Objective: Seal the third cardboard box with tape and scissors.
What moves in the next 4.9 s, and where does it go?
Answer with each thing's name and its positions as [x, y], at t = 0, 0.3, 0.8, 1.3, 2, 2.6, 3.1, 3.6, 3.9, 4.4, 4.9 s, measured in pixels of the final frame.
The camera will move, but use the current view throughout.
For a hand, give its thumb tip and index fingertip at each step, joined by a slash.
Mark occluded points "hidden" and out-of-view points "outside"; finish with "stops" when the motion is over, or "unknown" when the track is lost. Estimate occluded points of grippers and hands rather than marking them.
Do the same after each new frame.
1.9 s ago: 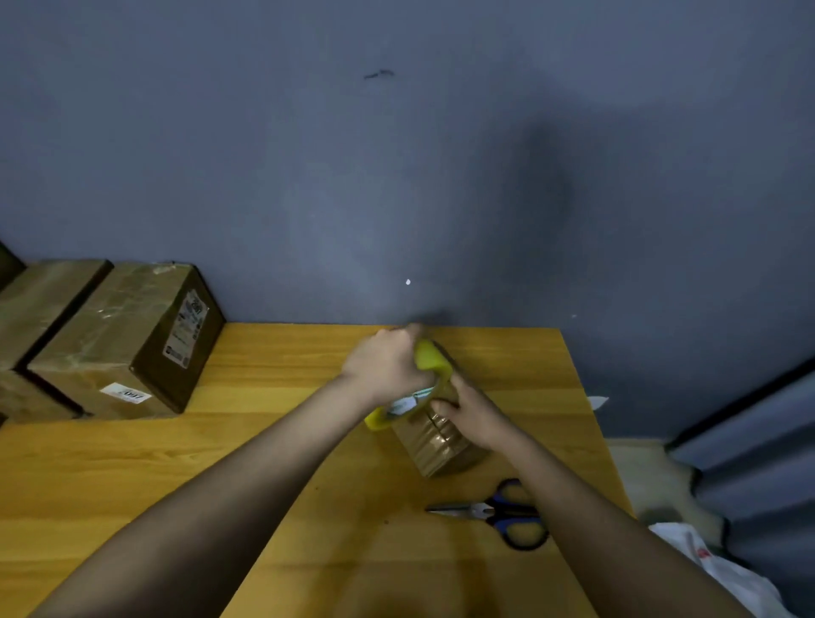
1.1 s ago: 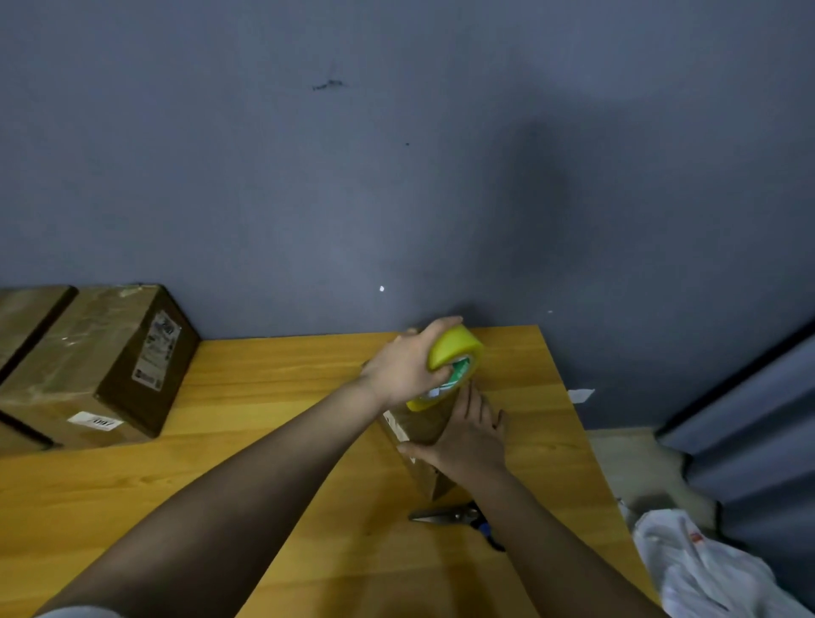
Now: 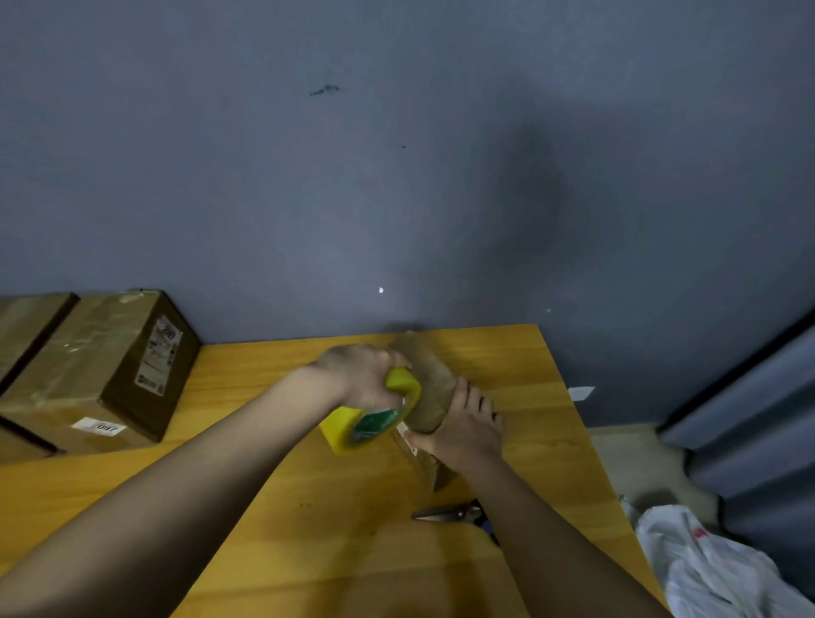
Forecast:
small cardboard box: [430, 408] [430, 407] [425, 404] [428, 402] [430, 399] [430, 395] [431, 399] [434, 420] [444, 429] stops
roll of yellowish packing tape: [371, 412] [368, 421] [360, 420] [368, 412] [341, 452] [372, 451] [371, 427] [405, 392] [442, 382] [441, 382] [409, 407]
left hand: [408, 392]/[417, 349] [405, 405]/[415, 360] [396, 403]/[403, 361] [404, 389]/[388, 344] [377, 418]/[380, 382] [397, 431]/[393, 393] [387, 445]/[371, 400] [421, 389]/[414, 340] [448, 384]/[447, 332] [450, 384]/[441, 335] [439, 391]/[453, 352]
right hand: [400, 429]/[464, 370] [399, 429]/[461, 368] [397, 433]/[417, 389] [394, 424]/[411, 385] [408, 415]/[410, 373] [399, 397]/[414, 375] [400, 394]/[427, 371] [440, 379]/[455, 381] [465, 392]/[469, 389] [452, 434]/[457, 394] [448, 434]/[452, 383]

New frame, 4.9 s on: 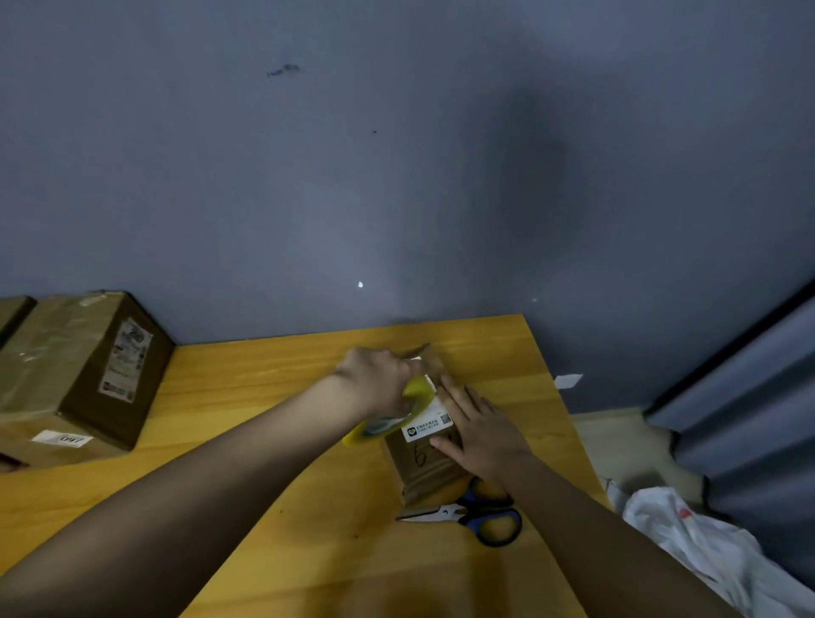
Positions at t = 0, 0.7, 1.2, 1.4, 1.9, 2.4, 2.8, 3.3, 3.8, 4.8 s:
small cardboard box: [428, 428] [423, 429] [422, 428] [423, 426] [417, 425] [415, 422] [411, 422] [410, 418] [407, 418] [402, 418]
roll of yellowish packing tape: [388, 410] [347, 430] [350, 432] [351, 428] [336, 432] [333, 426] [333, 424] [342, 423] [306, 450] [322, 461]
left hand: [419, 393]/[434, 351] [377, 430]/[395, 388] [382, 417]/[400, 374] [384, 412]/[399, 369] [365, 424]/[368, 360] [361, 423]/[353, 368] [345, 424]/[327, 379] [378, 401]/[368, 355] [340, 431]/[326, 382] [327, 469]/[314, 423]
right hand: [430, 436]/[435, 381] [409, 422]/[426, 372] [394, 441]/[408, 387] [383, 436]/[404, 385] [360, 465]/[397, 390] [366, 441]/[383, 389] [365, 442]/[382, 391] [363, 443]/[380, 403] [362, 445]/[366, 396] [370, 451]/[371, 399]

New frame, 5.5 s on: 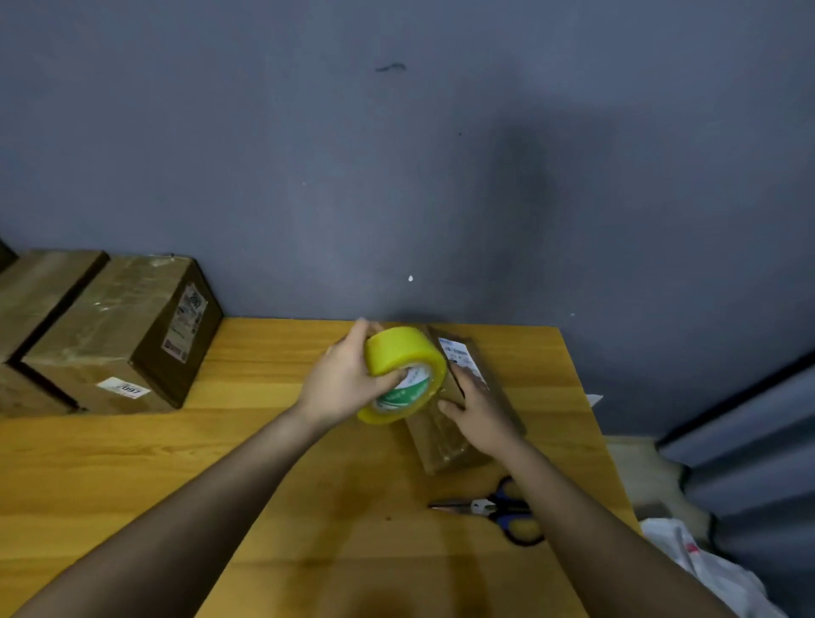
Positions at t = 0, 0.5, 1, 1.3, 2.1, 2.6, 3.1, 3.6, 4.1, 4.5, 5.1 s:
small cardboard box: [456, 403] [433, 430] [430, 434] [429, 438] [430, 433] [428, 433] [419, 413] [421, 410] [428, 386] [433, 378] [435, 374]
roll of yellowish packing tape: [400, 375] [449, 364] [432, 380] [424, 383] [400, 404] [372, 417] [333, 454] [345, 465] [369, 445] [401, 443] [389, 464]
left hand: [408, 371]/[384, 332] [480, 352]/[460, 308] [461, 364]/[440, 320] [455, 362]/[430, 321] [430, 383]/[440, 333] [414, 400]/[422, 351] [381, 435]/[385, 385] [383, 446]/[385, 392] [400, 434]/[368, 395] [413, 422]/[396, 437] [418, 423]/[387, 420]
right hand: [435, 396]/[447, 358] [471, 385]/[468, 371] [470, 390]/[461, 381] [403, 453]/[452, 380] [401, 447]/[449, 379] [396, 452]/[441, 377] [402, 446]/[436, 371] [397, 435]/[407, 378] [410, 414]/[412, 364] [412, 387]/[422, 353] [420, 385]/[421, 348]

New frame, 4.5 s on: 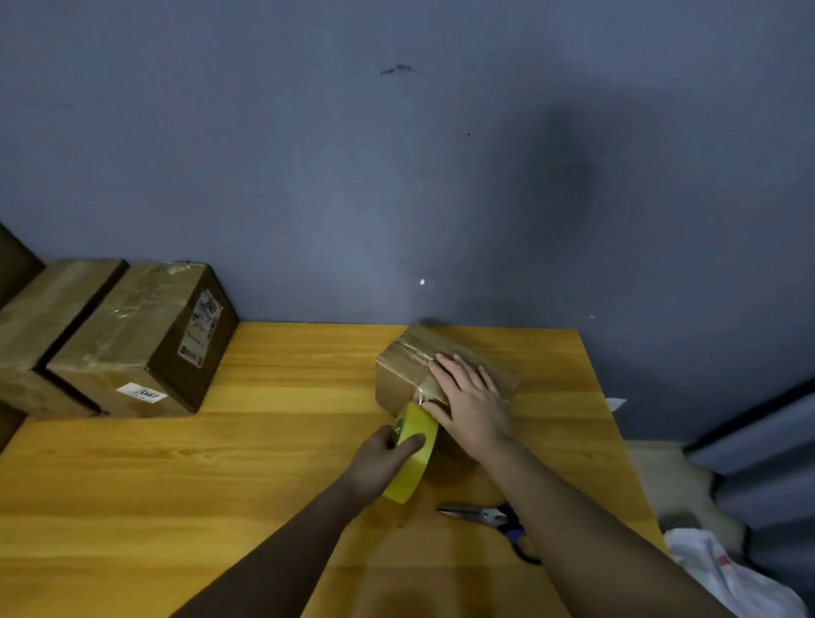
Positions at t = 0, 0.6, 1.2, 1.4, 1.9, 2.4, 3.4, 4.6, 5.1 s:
roll of yellowish packing tape: [409, 452] [398, 474] [399, 469] [397, 465] [395, 468] [392, 472] [393, 471] [387, 476] [380, 488]
blue-handled scissors: [500, 517] [500, 517] [500, 517] [500, 517] [500, 517] [506, 522] [474, 476] [457, 477] [472, 497]
left hand: [421, 431]/[404, 447] [426, 432]/[397, 428] [426, 421]/[402, 432] [416, 421]/[393, 432] [403, 428]/[386, 432] [399, 434]/[388, 444] [398, 427]/[386, 439] [392, 435]/[388, 450] [390, 477]/[380, 474]
right hand: [420, 396]/[431, 360] [428, 394]/[430, 354] [427, 400]/[432, 365] [426, 395]/[429, 350] [459, 400]/[459, 361] [527, 529]/[520, 491] [456, 481]/[498, 467] [440, 477]/[477, 473] [469, 498]/[494, 495]

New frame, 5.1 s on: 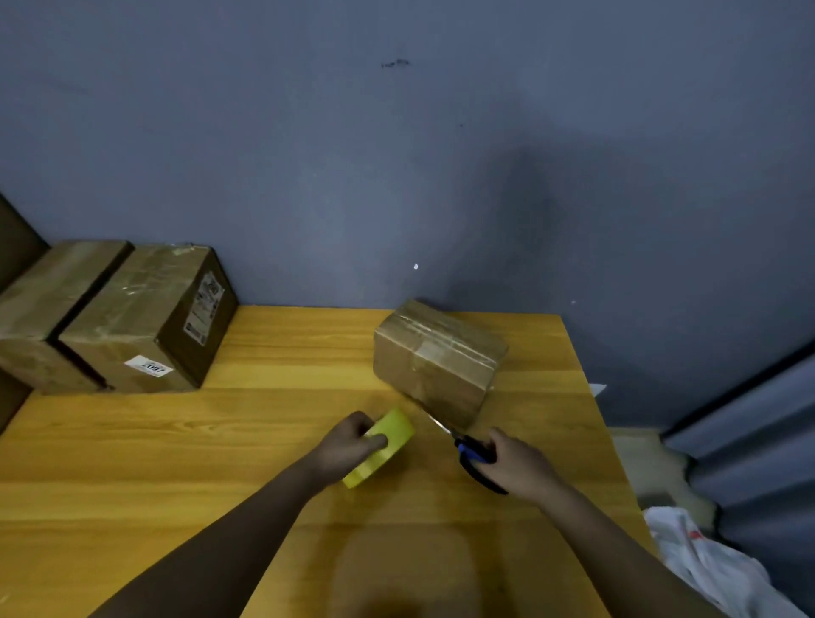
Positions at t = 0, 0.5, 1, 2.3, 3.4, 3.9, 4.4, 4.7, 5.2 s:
roll of yellowish packing tape: [378, 449] [443, 473] [468, 502] stops
blue-handled scissors: [463, 445] [528, 503] [540, 506] [529, 437] stops
left hand: [388, 437]/[378, 435] [459, 507]/[453, 470] [491, 538]/[482, 484] [417, 367]/[416, 341] [431, 336]/[401, 325] [443, 341]/[426, 334] [472, 361]/[444, 321] [484, 377]/[458, 328] [451, 352]/[430, 316]
right hand: [460, 455]/[483, 453] [521, 517]/[542, 507] [527, 519]/[544, 502] [425, 377]/[436, 343] [445, 339]/[455, 351] [447, 335]/[447, 352] [423, 313]/[430, 295] [417, 327]/[434, 298] [428, 329]/[433, 308]

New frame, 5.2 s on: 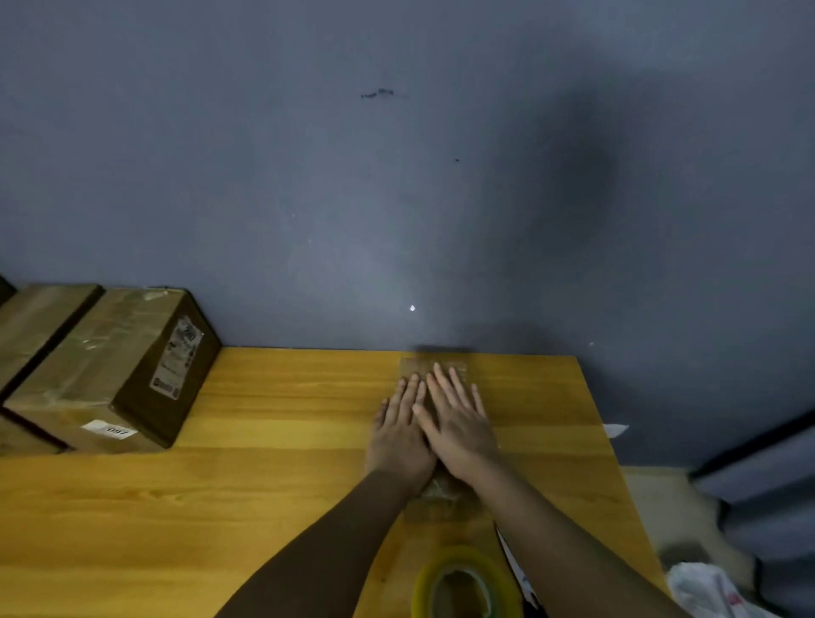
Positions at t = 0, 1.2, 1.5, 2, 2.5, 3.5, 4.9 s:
small cardboard box: [437, 433] [438, 443] [442, 439] [439, 430] [325, 398] [153, 379] [154, 377]
left hand: [448, 424]/[424, 375] [433, 445]/[427, 401] [421, 438]/[379, 425] [422, 436]/[406, 422] [301, 399]/[293, 388] [143, 419]/[125, 363] [244, 434]/[254, 414]
right hand: [418, 403]/[428, 364] [439, 449]/[440, 405] [471, 429]/[501, 406] [453, 423]/[454, 430] [337, 379]/[346, 387] [178, 383]/[200, 379] [292, 416]/[309, 413]

